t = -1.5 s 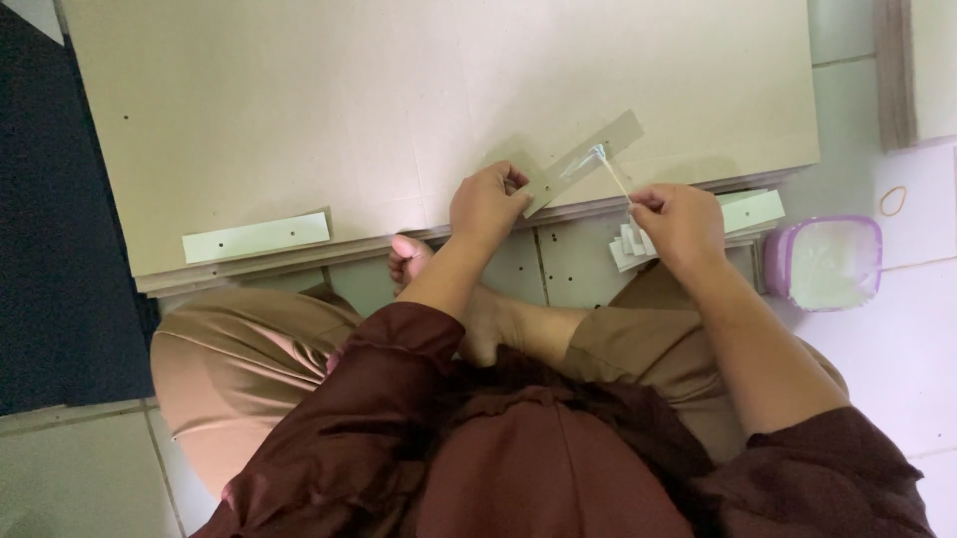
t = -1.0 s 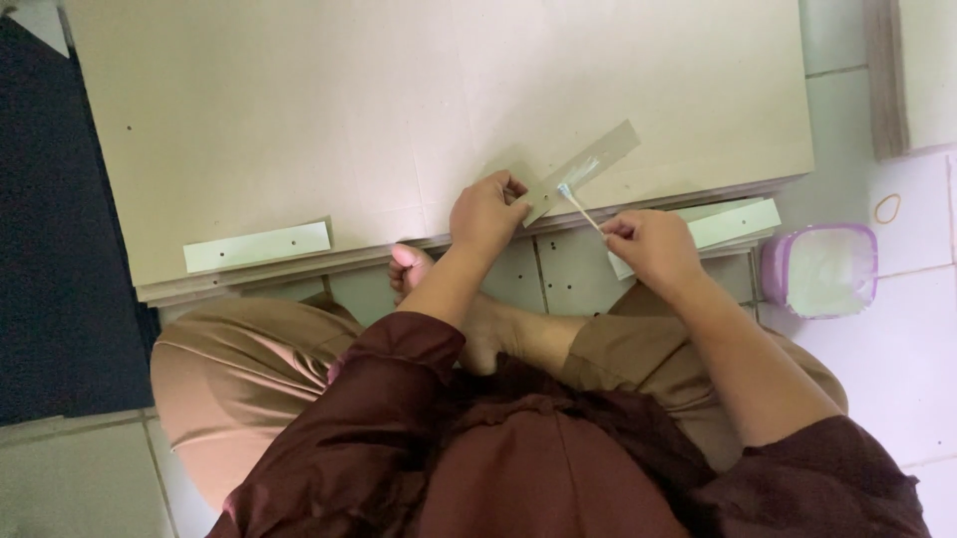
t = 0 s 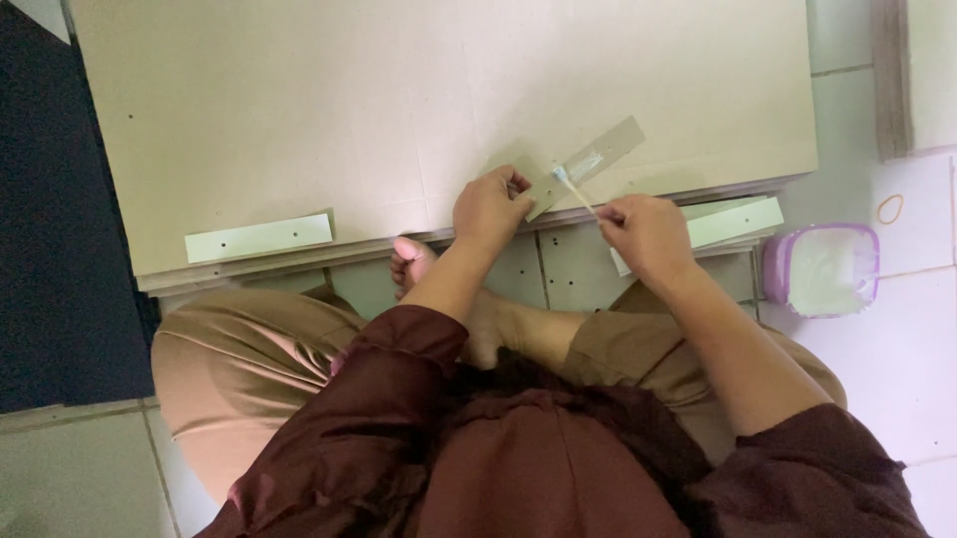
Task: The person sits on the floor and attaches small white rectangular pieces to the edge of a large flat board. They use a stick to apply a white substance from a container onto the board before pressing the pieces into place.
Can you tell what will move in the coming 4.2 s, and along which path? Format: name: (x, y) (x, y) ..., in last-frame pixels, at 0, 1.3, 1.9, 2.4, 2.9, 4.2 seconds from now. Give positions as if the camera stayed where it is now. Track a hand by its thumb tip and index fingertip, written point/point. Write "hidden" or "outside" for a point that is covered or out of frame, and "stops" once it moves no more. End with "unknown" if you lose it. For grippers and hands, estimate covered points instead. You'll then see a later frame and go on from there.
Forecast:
thin wooden glue stick: (579, 196) (581, 193) (608, 192) (608, 195) (589, 209) (622, 178)
right hand: (601, 221)/(598, 217) (608, 216)/(607, 212) (631, 218)/(633, 213) (627, 219)/(629, 218) (614, 231)/(615, 228) (641, 204)/(642, 201)

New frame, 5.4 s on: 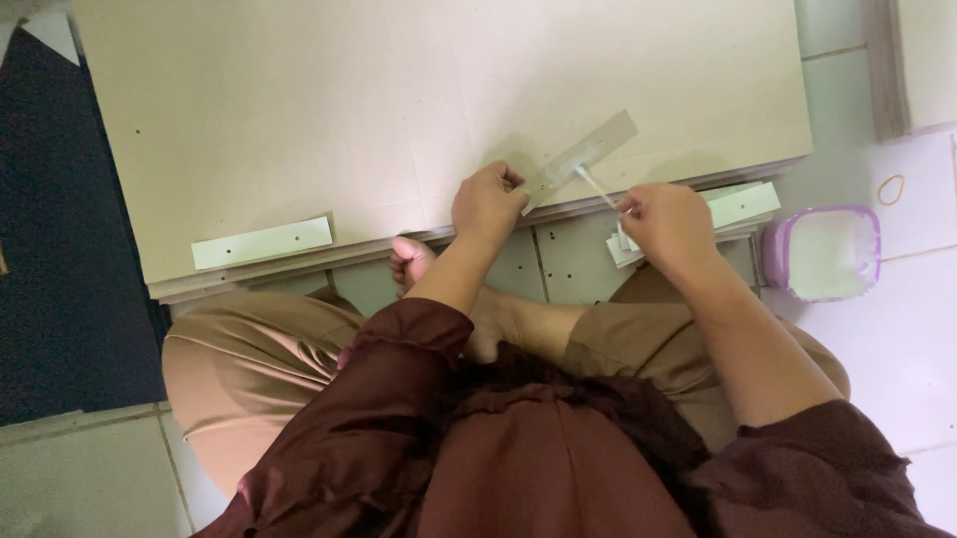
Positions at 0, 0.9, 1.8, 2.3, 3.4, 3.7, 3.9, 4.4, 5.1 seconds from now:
white card strip with two holes: (574, 161) (572, 163) (570, 164) (611, 216) (664, 169) (643, 121) (641, 125) (653, 105) (561, 131)
thin wooden glue stick: (600, 191) (606, 170) (622, 196) (880, 276) (860, 296) stops
left hand: (524, 196)/(521, 192) (521, 198)/(519, 191) (518, 195)/(520, 188) (532, 229)/(537, 227) (592, 251)/(598, 243) (523, 202)/(516, 220) (513, 177)/(527, 208) (521, 187)/(525, 196) (536, 200)/(540, 201)
right hand: (625, 216)/(623, 213) (622, 197)/(622, 192) (656, 222)/(652, 216) (915, 308)/(898, 299) (621, 254)/(614, 216) (628, 185)/(634, 161) (624, 189)/(628, 169) (623, 183)/(626, 162) (553, 214)/(560, 187)

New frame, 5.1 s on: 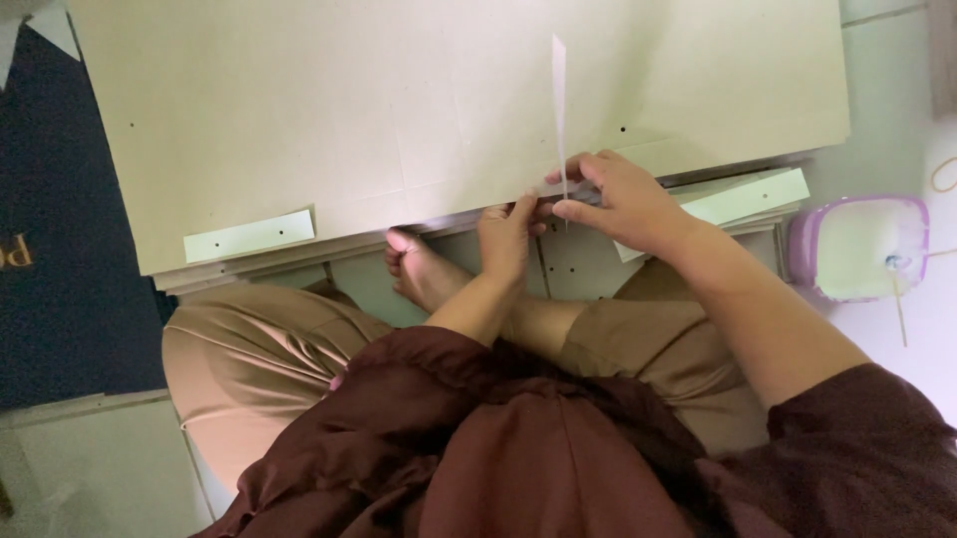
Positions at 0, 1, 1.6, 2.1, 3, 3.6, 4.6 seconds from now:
white card strip with two holes: (561, 120) (661, 86) (705, 98) (688, 97) (678, 83) (597, 169) (673, 127)
large beige cardboard sheet: (456, 82) (463, 81) (477, 68) (476, 68) (461, 80) stops
left hand: (537, 193)/(542, 193) (552, 190)/(561, 210) (642, 147)/(644, 181) (609, 192)/(610, 219) (599, 197)/(600, 228) (603, 195)/(614, 227) (610, 207)/(583, 182)
right hand: (550, 209)/(561, 179) (625, 134)/(617, 127) (675, 133)/(680, 131) (660, 165)/(656, 150) (646, 170)/(651, 151) (611, 215)/(624, 176) (641, 187)/(646, 151)

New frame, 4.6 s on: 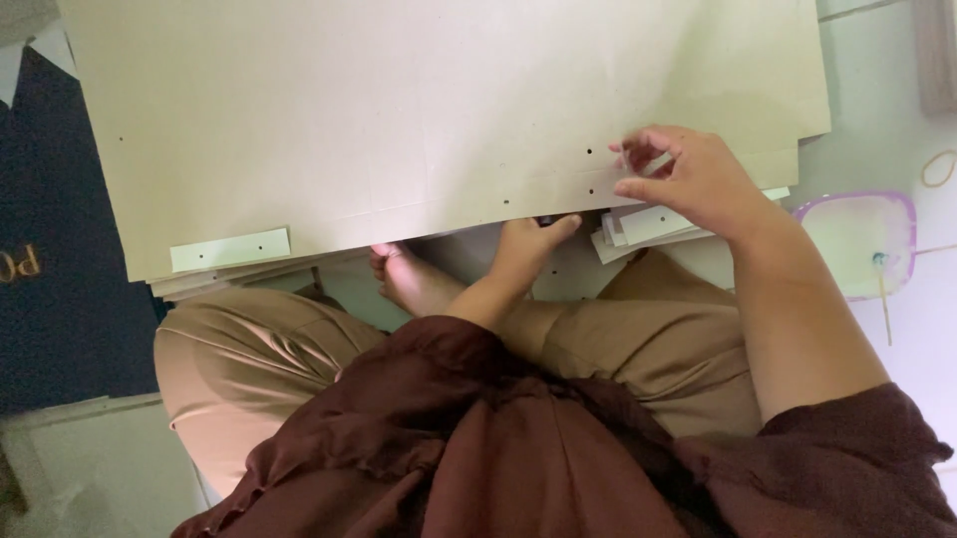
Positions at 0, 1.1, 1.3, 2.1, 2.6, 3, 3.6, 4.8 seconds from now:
white card strip with two holes: (640, 131) (556, 200) stops
large beige cardboard sheet: (435, 91) (434, 110) stops
left hand: (583, 212)/(559, 187) (516, 224)/(521, 215) (515, 224)/(521, 217) (515, 224)/(521, 221) (517, 221)/(522, 219) (521, 212)/(525, 214) (577, 198)/(575, 205) (573, 196)/(572, 206)
right hand: (610, 192)/(616, 155) (601, 215)/(592, 178) (601, 214)/(593, 179) (604, 211)/(594, 180) (605, 213)/(594, 182) (603, 214)/(593, 183) (605, 211)/(596, 180) (614, 194)/(623, 181)

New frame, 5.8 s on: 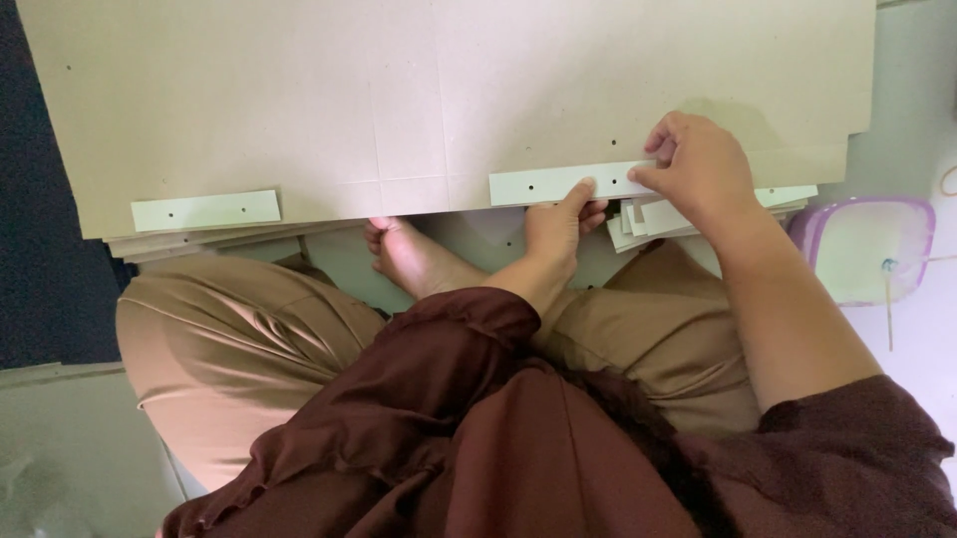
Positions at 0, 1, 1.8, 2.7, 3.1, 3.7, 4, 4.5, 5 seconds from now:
white card strip with two holes: (574, 182) (581, 181) (581, 183) (587, 180) (585, 181) (593, 176) (591, 177) stops
large beige cardboard sheet: (446, 78) (466, 63) (461, 69) (460, 67) (457, 67) (470, 62) (466, 62) (460, 61) (457, 62)
left hand: (591, 185)/(585, 195) (598, 183)/(594, 198) (554, 172)/(545, 193) (538, 166)/(538, 195) (542, 167)/(534, 196) (551, 172)/(547, 200) (549, 171)/(545, 198) (544, 171)/(539, 197) (541, 172)/(537, 198)
right hand: (635, 175)/(652, 157) (611, 165)/(610, 184) (571, 169)/(582, 191) (613, 155)/(607, 184) (550, 180)/(565, 199) (561, 176)/(567, 191) (586, 168)/(583, 191) (618, 157)/(611, 185) (621, 155)/(622, 181)

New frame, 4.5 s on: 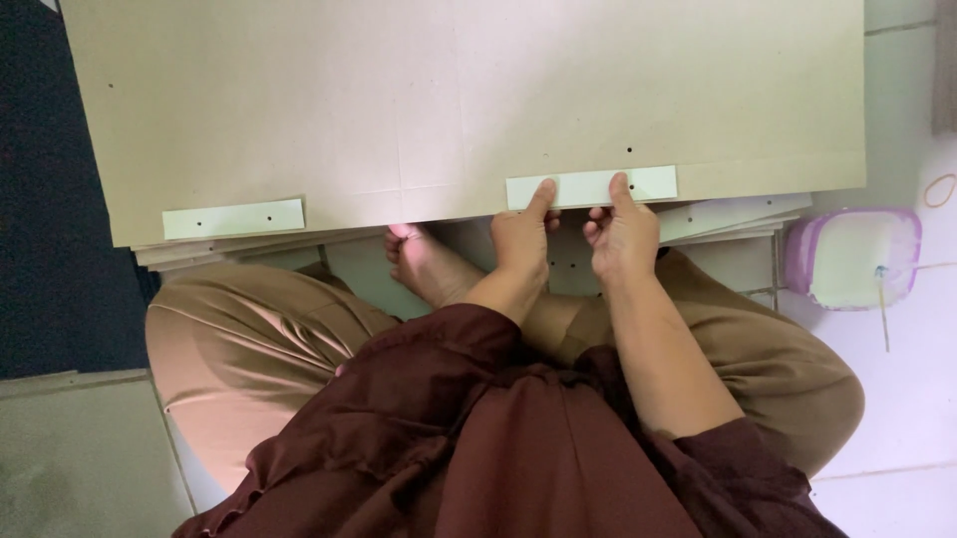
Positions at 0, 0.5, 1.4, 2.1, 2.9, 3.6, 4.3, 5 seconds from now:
left hand: (552, 183)/(546, 208) (548, 185)/(544, 210) (548, 182)/(545, 206) (587, 177)/(578, 204) (532, 181)/(528, 206) (542, 188)/(543, 206) (528, 192)/(540, 221) (540, 203)/(546, 230)
right hand: (621, 171)/(614, 197) (623, 168)/(624, 193) (603, 177)/(600, 197) (617, 171)/(614, 199) (555, 194)/(562, 207) (557, 190)/(564, 205) (548, 195)/(551, 211) (540, 199)/(549, 211)

